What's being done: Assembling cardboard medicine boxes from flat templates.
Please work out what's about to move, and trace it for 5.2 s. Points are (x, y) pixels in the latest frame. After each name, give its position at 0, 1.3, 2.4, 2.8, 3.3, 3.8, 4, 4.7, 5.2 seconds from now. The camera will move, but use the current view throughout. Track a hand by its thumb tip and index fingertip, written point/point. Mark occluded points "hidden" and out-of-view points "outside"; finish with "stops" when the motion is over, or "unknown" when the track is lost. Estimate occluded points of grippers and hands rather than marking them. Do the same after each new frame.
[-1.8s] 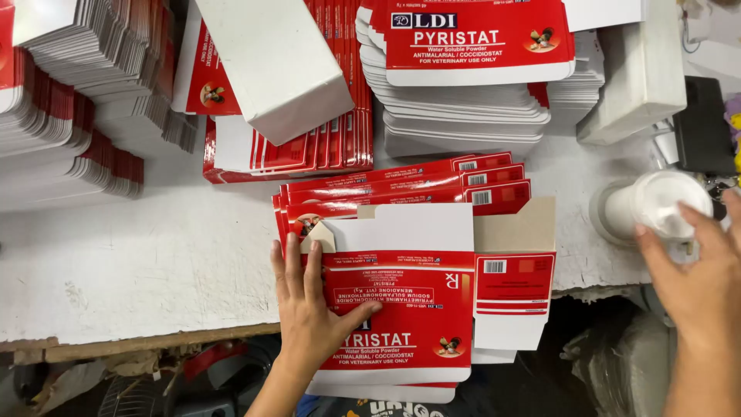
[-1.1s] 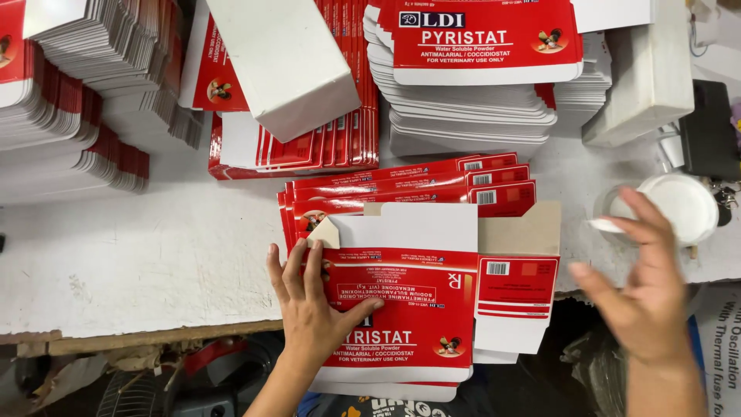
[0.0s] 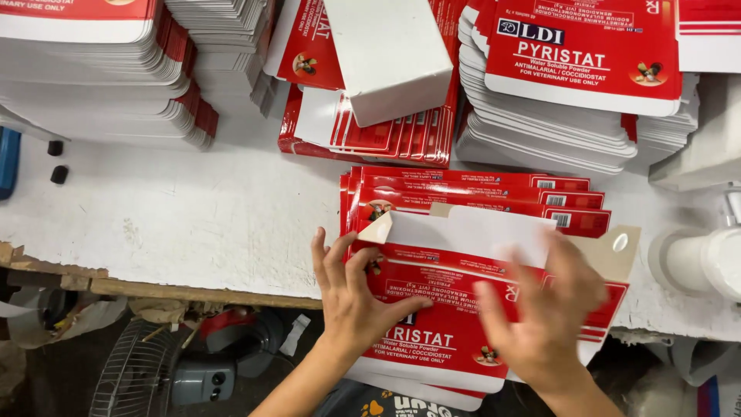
red and white Pyristat carton: (463, 303) (456, 314) (448, 311) (441, 334) hidden hidden hidden hidden hidden
red and white Pyristat carton: (591, 46) (591, 46) (591, 46) (545, 201) (451, 327) (450, 340) (452, 315) (459, 304) (470, 312)
left hand: (426, 300)/(369, 243) (426, 284)/(387, 222) (426, 290)/(457, 263) (406, 281)/(419, 233) (335, 251)/(340, 257) (355, 252)/(364, 266) (378, 268)/(355, 220) (424, 301)/(385, 237) (428, 302)/(382, 240)
right hand: (483, 284)/(507, 249) (506, 310)/(510, 293) (584, 155)/(632, 105) (627, 265)/(657, 220) (638, 328)/outside (666, 318)/(604, 285) (573, 305)/(626, 243) (539, 279)/(561, 251) (470, 293)/(475, 262)

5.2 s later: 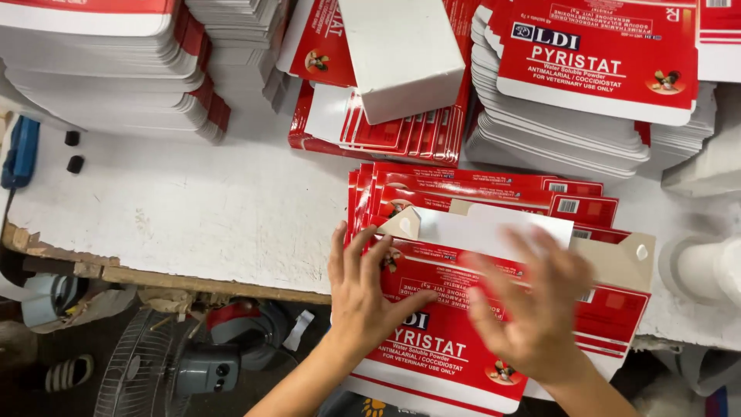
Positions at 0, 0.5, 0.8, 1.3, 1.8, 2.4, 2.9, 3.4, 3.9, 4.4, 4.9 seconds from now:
red and white Pyristat carton: (475, 307) (513, 330) (462, 327) (466, 311) (486, 328) (464, 308) (455, 299) hidden hidden hidden hidden
red and white Pyristat carton: (608, 49) (608, 49) (608, 49) (608, 49) (608, 49) (608, 49) (584, 176) (464, 310) (501, 341) (468, 302) (471, 300)
left hand: (432, 297)/(385, 233) (408, 287)/(412, 242) (367, 262)/(371, 258) (429, 284)/(377, 212) (438, 305)/(385, 225) (436, 280)/(459, 258) (445, 282)/(450, 224) (348, 242)/(358, 240) (403, 256)/(412, 256) (394, 270)/(371, 221) (419, 283)/(381, 211)
right hand: (474, 287)/(480, 255) (656, 296)/outside (567, 273)/(592, 232) (492, 288)/(494, 273) (661, 306)/(699, 250) (578, 211)/(655, 152) (666, 275)/(663, 255) (645, 324)/(736, 249) (632, 302)/(601, 259) (580, 288)/(677, 248) (569, 282)/(651, 230)

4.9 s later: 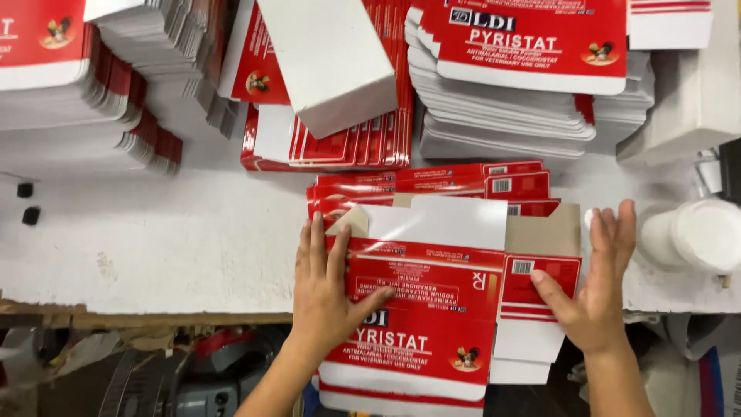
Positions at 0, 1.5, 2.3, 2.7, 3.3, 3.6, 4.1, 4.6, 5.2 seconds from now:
red and white Pyristat carton: (440, 299) (474, 325) (430, 305) (454, 322) (425, 306) (427, 310) (365, 338) hidden hidden
red and white Pyristat carton: (546, 35) (546, 35) (546, 35) (546, 35) (546, 35) (551, 43) (501, 296) (431, 323) (464, 359)
left hand: (392, 287)/(345, 221) (377, 288)/(379, 253) (395, 286)/(351, 227) (408, 306)/(353, 243) (403, 287)/(426, 260) (414, 296)/(432, 264) (358, 257)/(384, 267) (288, 263)/(335, 242) (362, 283)/(368, 271)
right hand: (536, 269)/(601, 210) (607, 265)/(681, 228) (474, 313)/(462, 294) (642, 275)/(664, 224) (529, 155)/(571, 93) (563, 95)/(556, 52) (611, 257)/(678, 193) (610, 310)/(679, 219) (607, 295)/(567, 258)

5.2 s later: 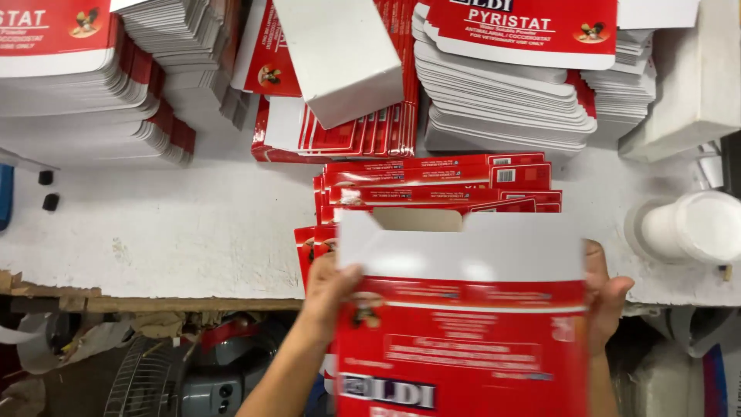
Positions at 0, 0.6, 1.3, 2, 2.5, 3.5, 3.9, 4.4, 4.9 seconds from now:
red and white Pyristat carton: (463, 330) (438, 292) (444, 301) (439, 303) (433, 315) (448, 301) (467, 302) (453, 307) (434, 305)
left hand: (365, 271)/(371, 260) (379, 282)/(338, 231) (385, 280)/(350, 234) (392, 284)/(356, 235) (353, 311)/(338, 270) (408, 281)/(365, 215) (419, 297)/(347, 226) (404, 262)/(339, 196) (424, 290)/(439, 263)
right hand: (601, 281)/(563, 247) (543, 263)/(599, 211) (428, 284)/(415, 235) (411, 255)/(398, 220) (553, 271)/(634, 238) (478, 303)/(479, 285) (637, 266)/(667, 231) (577, 251)/(647, 212) (570, 123)/(619, 75)

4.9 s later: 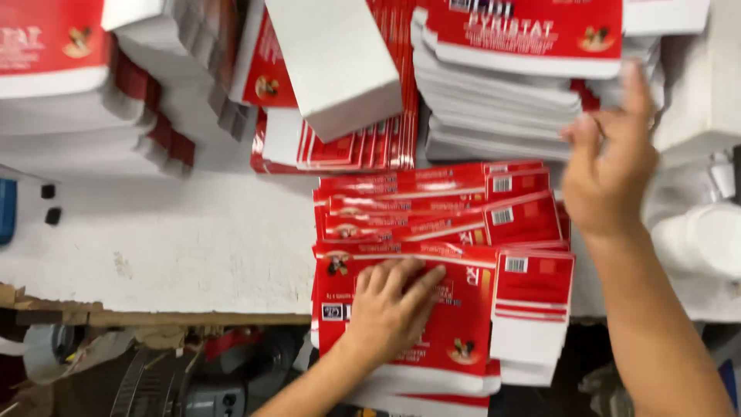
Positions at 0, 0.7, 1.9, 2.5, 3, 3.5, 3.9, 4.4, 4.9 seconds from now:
red and white Pyristat carton: (538, 28) (466, 285) (448, 302) (464, 301) (465, 298) (459, 294) (450, 300) (436, 302) (490, 324)
left hand: (428, 295)/(444, 268) (372, 255)/(388, 247) (368, 273)/(341, 228) (410, 304)/(353, 241) (410, 301)/(355, 241) (411, 301)/(359, 240) (414, 297)/(354, 240) (409, 300)/(345, 251) (395, 297)/(393, 251)
right hand: (580, 120)/(633, 69) (624, 236)/(666, 167) (572, 281)/(623, 212) (700, 259)/outside outside (578, 272)/(604, 224) (453, 278)/(437, 248) (464, 279)/(473, 243) (631, 273)/(711, 220)

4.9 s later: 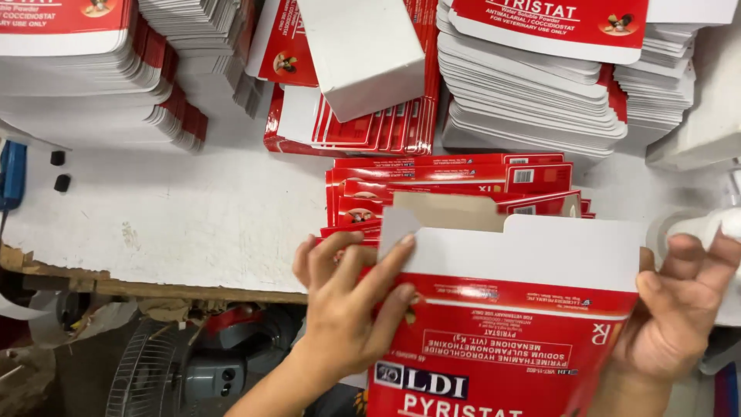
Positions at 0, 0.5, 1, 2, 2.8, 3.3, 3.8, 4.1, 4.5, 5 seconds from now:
red and white Pyristat carton: (504, 324) (459, 302) (467, 299) (449, 309) (342, 258) (342, 258) (342, 258) hidden hidden hidden
red and white Pyristat carton: (558, 21) (558, 21) (558, 21) (558, 21) (474, 283) (415, 313) (493, 338) (470, 330) (460, 300) (459, 300)
left hand: (406, 292)/(406, 246) (383, 259)/(365, 227) (420, 282)/(368, 212) (427, 286)/(444, 256) (370, 261)/(389, 265) (303, 272)/(316, 260) (367, 275)/(391, 281) (314, 265)/(364, 286) (375, 267)/(363, 224) (408, 289)/(371, 233)
right hand: (646, 280)/(730, 231) (501, 219)/(506, 179) (534, 312)/(568, 285) (571, 152)/(628, 84) (644, 260)/(692, 201) (579, 296)/(635, 226) (658, 297)/(588, 249) (664, 290)/(590, 249) (583, 287)/(654, 231) (570, 276)/(610, 235)

